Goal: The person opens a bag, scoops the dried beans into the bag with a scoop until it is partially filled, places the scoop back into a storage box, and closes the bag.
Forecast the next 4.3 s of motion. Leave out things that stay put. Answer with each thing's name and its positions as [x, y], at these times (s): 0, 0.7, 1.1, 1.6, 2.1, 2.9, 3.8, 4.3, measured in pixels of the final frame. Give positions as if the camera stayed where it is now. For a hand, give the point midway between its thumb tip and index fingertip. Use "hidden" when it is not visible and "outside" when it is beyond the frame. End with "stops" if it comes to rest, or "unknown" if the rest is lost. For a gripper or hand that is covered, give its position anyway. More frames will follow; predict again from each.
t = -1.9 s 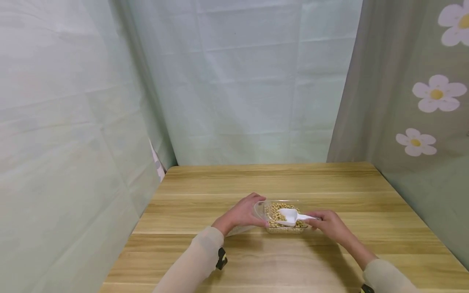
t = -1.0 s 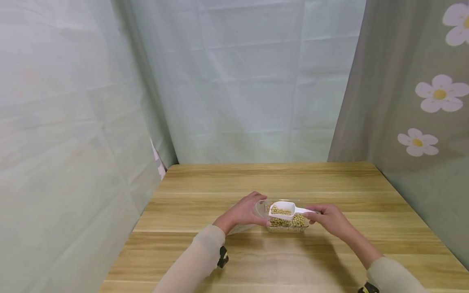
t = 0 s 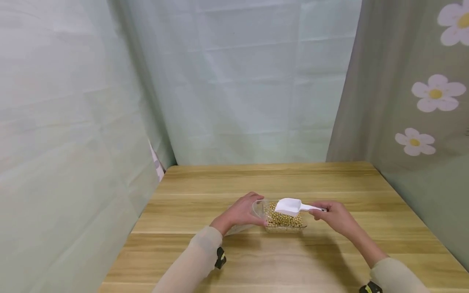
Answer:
white plastic scoop: [292, 207] [299, 214] [294, 216] [286, 215] [291, 214] [280, 210] [274, 210] [299, 214]
right hand: [301, 210] [306, 216] [299, 217] [289, 218] [297, 217] [287, 213] [282, 212] [307, 217]

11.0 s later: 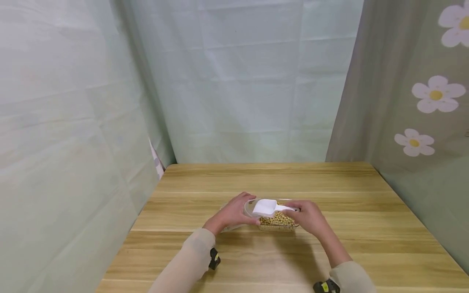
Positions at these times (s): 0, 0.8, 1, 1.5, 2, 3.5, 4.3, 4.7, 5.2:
white plastic scoop: [268, 208] [293, 213] [290, 215] [280, 214] [283, 213] [267, 210] [293, 215] [282, 216] [279, 216]
right hand: [276, 211] [300, 217] [294, 218] [282, 218] [287, 217] [273, 213] [299, 216] [287, 217] [284, 219]

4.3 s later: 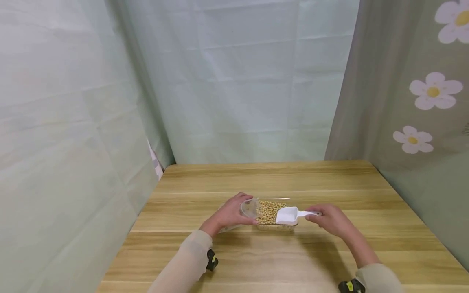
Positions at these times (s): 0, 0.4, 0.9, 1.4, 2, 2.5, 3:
white plastic scoop: [291, 215] [280, 216] [277, 216] [284, 211] [261, 208] [274, 211] [291, 215]
right hand: [297, 215] [285, 217] [282, 218] [291, 214] [266, 211] [280, 213] [297, 218]

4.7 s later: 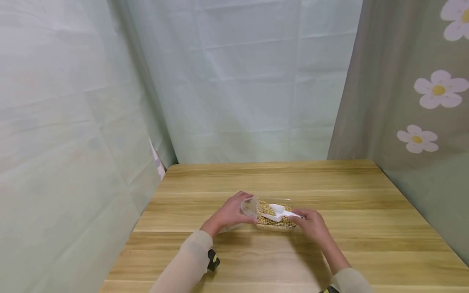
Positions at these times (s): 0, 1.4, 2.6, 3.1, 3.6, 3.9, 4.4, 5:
white plastic scoop: [279, 212] [263, 209] [284, 216] [276, 214] [281, 213] [284, 210] [274, 210] [264, 209]
right hand: [283, 216] [268, 211] [289, 219] [277, 217] [285, 217] [292, 216] [280, 213] [271, 212]

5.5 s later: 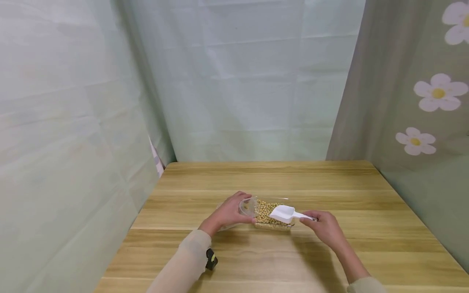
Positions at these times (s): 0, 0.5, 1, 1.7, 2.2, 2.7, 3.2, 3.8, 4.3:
white plastic scoop: [287, 214] [283, 215] [273, 213] [280, 211] [278, 209] [261, 209] [277, 209] [277, 212] [270, 211]
right hand: [293, 217] [286, 219] [275, 215] [285, 216] [284, 214] [266, 212] [283, 213] [283, 216] [277, 215]

